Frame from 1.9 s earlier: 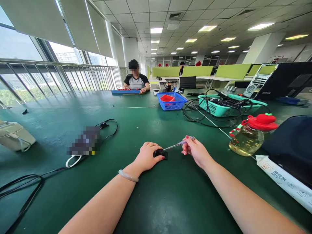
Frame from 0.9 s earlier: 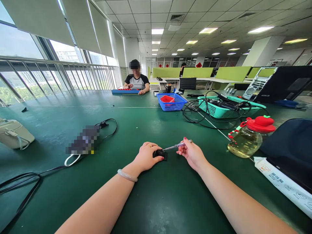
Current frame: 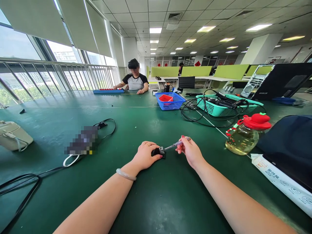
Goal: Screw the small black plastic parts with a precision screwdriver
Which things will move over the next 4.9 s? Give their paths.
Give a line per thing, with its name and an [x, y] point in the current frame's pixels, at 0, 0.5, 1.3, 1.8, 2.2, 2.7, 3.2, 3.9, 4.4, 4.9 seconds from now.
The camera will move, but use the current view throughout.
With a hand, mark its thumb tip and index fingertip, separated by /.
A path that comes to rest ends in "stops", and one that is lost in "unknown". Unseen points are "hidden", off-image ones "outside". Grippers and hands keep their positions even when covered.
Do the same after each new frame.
precision screwdriver: [177, 144] [175, 147] [181, 141] [178, 146] [175, 147] [174, 149] [168, 155] [173, 148] [181, 141] [186, 143]
small black plastic insert: [162, 150] [161, 151] [166, 149] [171, 146] stops
left hand: [161, 156]/[161, 149] [161, 156]/[161, 149] [161, 156]/[161, 149] [159, 157]/[160, 149] [159, 158]/[161, 149] [160, 158]/[160, 149] [161, 157]/[162, 147] [161, 155]/[163, 147] [153, 146]/[157, 138] [151, 147]/[153, 146]
right hand: [181, 134]/[181, 141] [178, 136]/[179, 144] [186, 133]/[185, 138] [180, 140]/[179, 145] [176, 141]/[176, 146] [175, 143]/[175, 149] [166, 155]/[165, 160] [173, 145]/[173, 150] [185, 138]/[182, 140] [192, 133]/[191, 140]

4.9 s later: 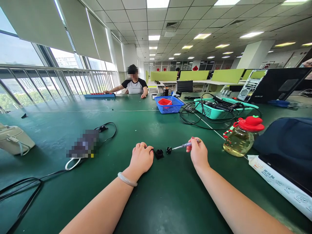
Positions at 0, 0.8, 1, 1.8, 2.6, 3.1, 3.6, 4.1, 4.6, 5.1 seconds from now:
precision screwdriver: [185, 145] [180, 146] [176, 148] [182, 147] [181, 147] [179, 148] stops
black plastic housing: [159, 154] [157, 155] [157, 156] [155, 165] [66, 191] stops
small black plastic insert: [169, 150] [163, 152] [160, 155] [158, 164] [65, 166] [58, 177] [63, 179] [68, 182] [67, 182] [65, 179]
left hand: [151, 149]/[153, 148] [159, 157]/[160, 155] [159, 158]/[163, 148] [157, 168]/[160, 164] [67, 171]/[72, 158] [56, 176]/[60, 168] unknown
right hand: [191, 135]/[189, 142] [182, 138]/[181, 145] [179, 139]/[179, 146] [186, 137]/[185, 144] [184, 137]/[184, 144] [182, 138]/[182, 145] stops

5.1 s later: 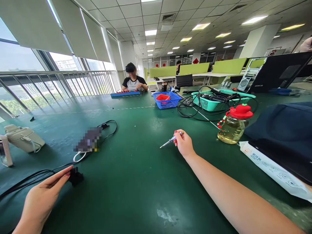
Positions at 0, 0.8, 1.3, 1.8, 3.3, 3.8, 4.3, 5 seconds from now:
left hand: [69, 174]/[69, 169] [71, 177]/[76, 168] [68, 175]/[63, 176] [75, 173]/[73, 174] [60, 172]/[59, 162] [68, 172]/[71, 164] [73, 177]/[83, 169] [73, 180]/[85, 171]

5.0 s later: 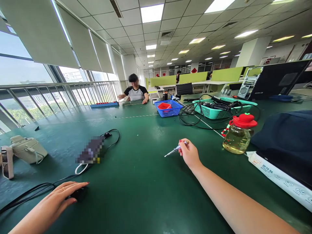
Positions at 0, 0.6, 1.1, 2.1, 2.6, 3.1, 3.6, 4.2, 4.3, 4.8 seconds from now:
precision screwdriver: [176, 149] [176, 149] [175, 148] [176, 147] [178, 147] [166, 163] [165, 165] [160, 170] [160, 170] [158, 174]
black plastic housing: [78, 192] [73, 197] [85, 191] [154, 153] [156, 155] stops
left hand: [74, 194]/[87, 184] [72, 199]/[84, 186] [88, 196]/[96, 179] [160, 155]/[155, 153] [158, 157]/[156, 152] stops
right hand: [178, 139]/[179, 146] [177, 140]/[179, 146] [177, 140]/[178, 146] [179, 137]/[177, 140] [181, 137]/[179, 140] [163, 163]/[160, 163] [163, 164]/[160, 165] [159, 172]/[158, 172] [159, 171]/[157, 172] [156, 178]/[156, 177]

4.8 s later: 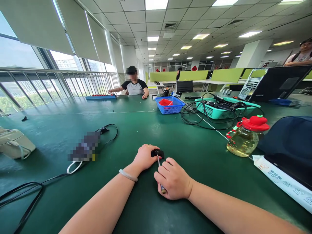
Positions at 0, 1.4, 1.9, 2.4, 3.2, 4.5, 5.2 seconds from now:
right hand: [159, 181]/[159, 180] [160, 176]/[164, 179] [160, 172]/[164, 177] [160, 178]/[163, 180] [159, 175]/[162, 178] [159, 172]/[163, 177] [160, 172]/[163, 177]

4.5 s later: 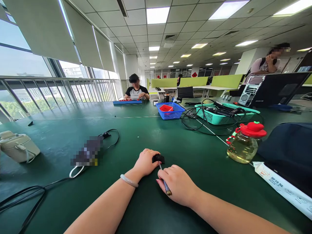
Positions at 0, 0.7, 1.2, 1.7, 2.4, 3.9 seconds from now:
precision screwdriver: [164, 181] [165, 181] [164, 184] [173, 168] [174, 167] [173, 170]
right hand: [160, 178]/[163, 182] [160, 178]/[164, 182] [160, 182]/[163, 183] [166, 163]/[168, 171] [167, 162]/[170, 171] [167, 166]/[169, 174]

